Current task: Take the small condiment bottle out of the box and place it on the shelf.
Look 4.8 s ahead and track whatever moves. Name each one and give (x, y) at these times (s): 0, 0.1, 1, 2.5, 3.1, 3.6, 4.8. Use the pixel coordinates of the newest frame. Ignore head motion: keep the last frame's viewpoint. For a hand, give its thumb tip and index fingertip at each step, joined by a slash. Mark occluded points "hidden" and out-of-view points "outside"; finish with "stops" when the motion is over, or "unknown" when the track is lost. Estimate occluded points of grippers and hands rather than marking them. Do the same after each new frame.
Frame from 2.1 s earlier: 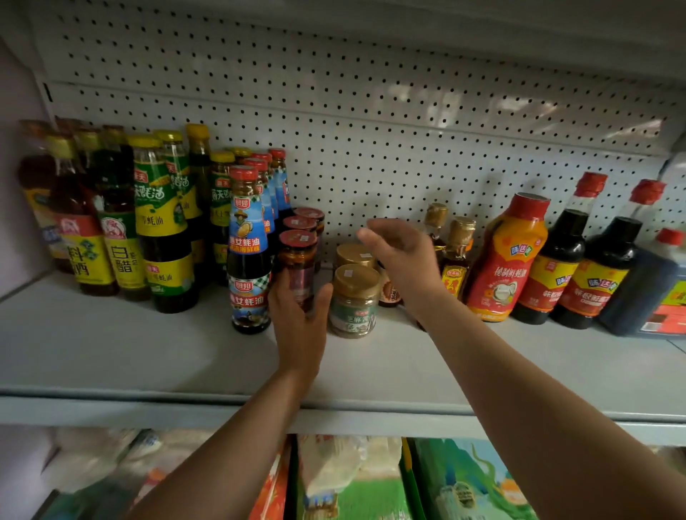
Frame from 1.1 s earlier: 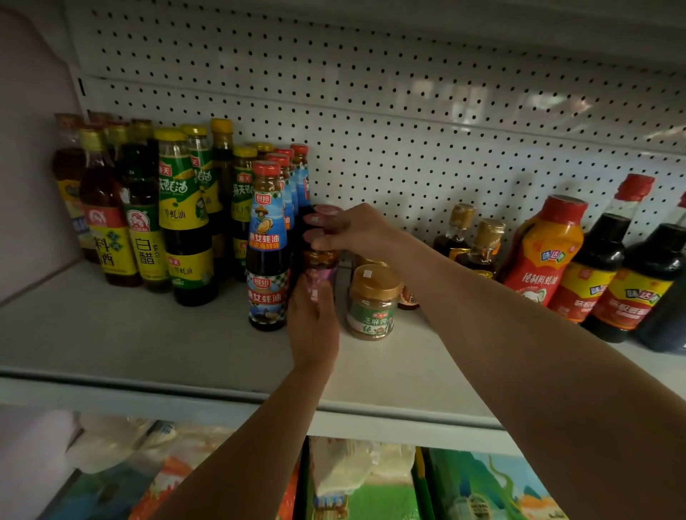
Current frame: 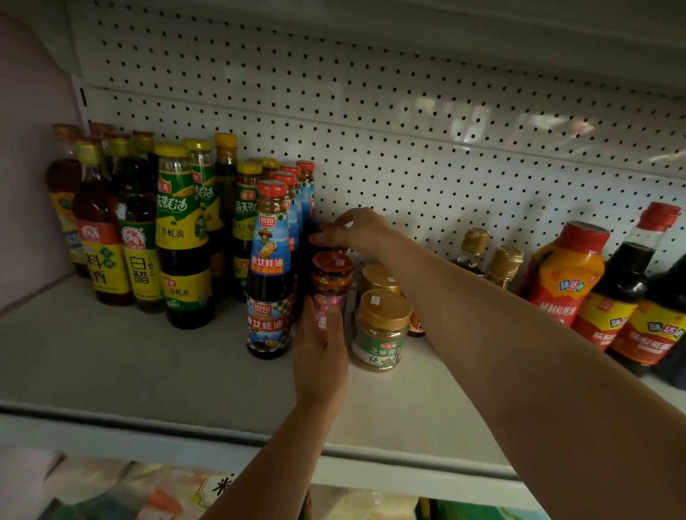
right hand: (316, 235)/(338, 225) (309, 236)/(331, 226) (320, 218)/(347, 227) (306, 234)/(348, 225) (315, 244)/(352, 236) (304, 251)/(345, 233) (346, 205)/(326, 230)

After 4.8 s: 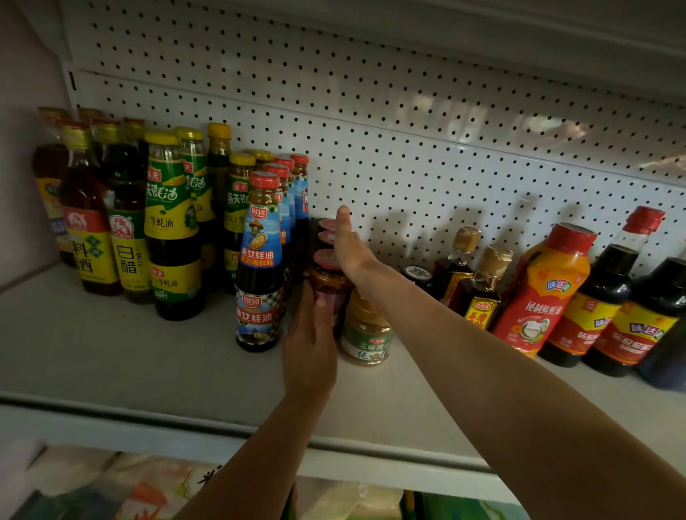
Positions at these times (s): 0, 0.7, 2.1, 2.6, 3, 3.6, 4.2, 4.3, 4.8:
red-lidded chili jar with pink label: (328, 289) (323, 288) (325, 284) (328, 294) (343, 295) stops
gold-lidded jar with green label: (371, 275) (371, 275) (371, 275) (371, 275) (376, 277) (372, 275) (385, 281) (385, 281) (391, 281)
left hand: (318, 299)/(309, 277) (316, 299)/(301, 276) (318, 300)/(298, 274) (313, 298)/(299, 277) (328, 319)/(331, 306) (339, 320)/(350, 308) (387, 308)/(380, 282) (398, 320)/(394, 294) (382, 331)/(387, 301)
right hand: (339, 200)/(318, 225) (336, 203)/(309, 229) (362, 189)/(354, 209) (403, 250)/(395, 256) (411, 253)/(389, 272) (399, 276)/(388, 280) (379, 352)/(398, 325) (377, 352)/(396, 327) (372, 345)/(391, 326)

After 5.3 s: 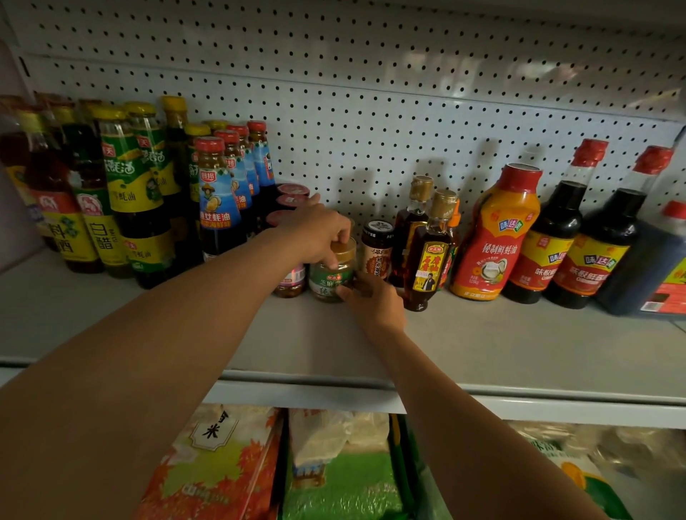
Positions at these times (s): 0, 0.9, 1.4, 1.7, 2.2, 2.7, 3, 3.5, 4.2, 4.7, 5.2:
gold-lidded jar with green label: (332, 271) (331, 257) stops
left hand: (335, 272)/(344, 245) (332, 244)/(340, 225) (329, 244)/(338, 224) (374, 232)/(365, 204) (392, 244)/(378, 215) (380, 243)/(372, 220) (375, 244)/(373, 221) (373, 244)/(375, 221) (377, 267)/(366, 222) (324, 373)/(324, 328) outside/(255, 466)
right hand: (340, 285)/(358, 268) (343, 281)/(357, 271) (357, 282)/(366, 273) (425, 279)/(455, 279) (426, 280)/(439, 270) (421, 280)/(432, 271) (421, 278)/(431, 273) (423, 278)/(432, 274) (422, 280)/(435, 279) (389, 382)/(414, 334) outside/(342, 471)

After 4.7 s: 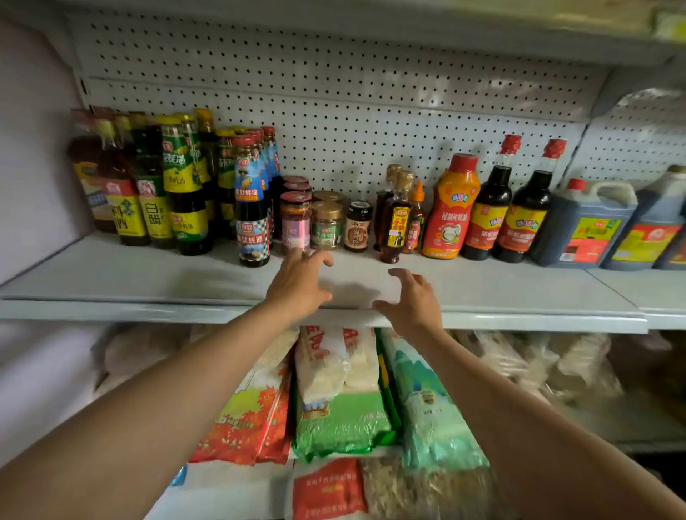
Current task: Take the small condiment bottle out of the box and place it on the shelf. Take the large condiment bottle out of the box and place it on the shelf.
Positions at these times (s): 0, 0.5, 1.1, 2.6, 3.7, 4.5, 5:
small chili sauce bottle with orange nozzle: hidden (398, 227) (398, 227) outside outside (330, 474) (361, 300)
large orange oyster sauce bottle: hidden outside outside outside outside outside (432, 359)
left hand: (330, 296)/(329, 265) (278, 400)/(283, 366) outside outside outside (336, 462)/(341, 483) (361, 314)/(371, 308)
right hand: (375, 302)/(392, 271) (334, 411)/(345, 367) outside outside outside outside (422, 390)/(421, 366)

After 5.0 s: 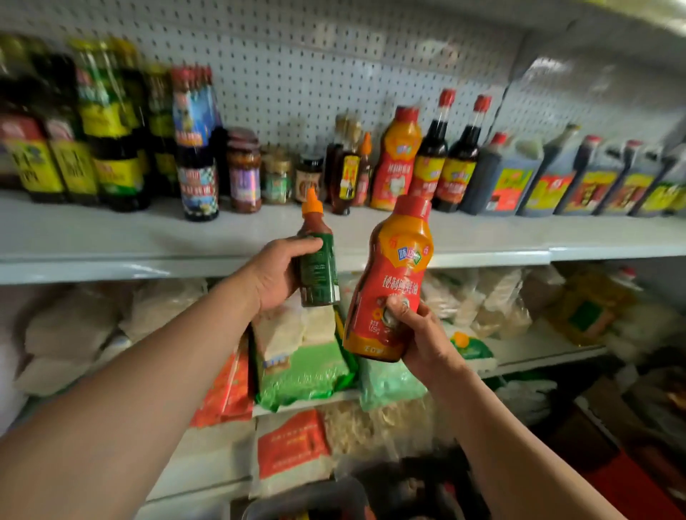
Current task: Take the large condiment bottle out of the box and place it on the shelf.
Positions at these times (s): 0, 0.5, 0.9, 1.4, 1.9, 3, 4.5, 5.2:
small chili sauce bottle with orange nozzle: (316, 253) (326, 188) (320, 191) (317, 190) (320, 191) (365, 192) (372, 190) (372, 190)
large orange oyster sauce bottle: (390, 281) (422, 181) (412, 173) (413, 170) (413, 170) (407, 175) stops
left hand: (324, 247)/(332, 242) (349, 188)/(329, 179) (346, 196)/(317, 180) (341, 191)/(310, 176) (328, 183)/(319, 171) (381, 191)/(365, 170) (357, 224)/(331, 209) (303, 391)/(282, 374)
right hand: (383, 305)/(379, 295) (409, 205)/(413, 196) (406, 199)/(406, 184) (420, 191)/(438, 187) (343, 207)/(349, 200) (390, 204)/(425, 188) (402, 232)/(424, 217) (344, 392)/(360, 367)

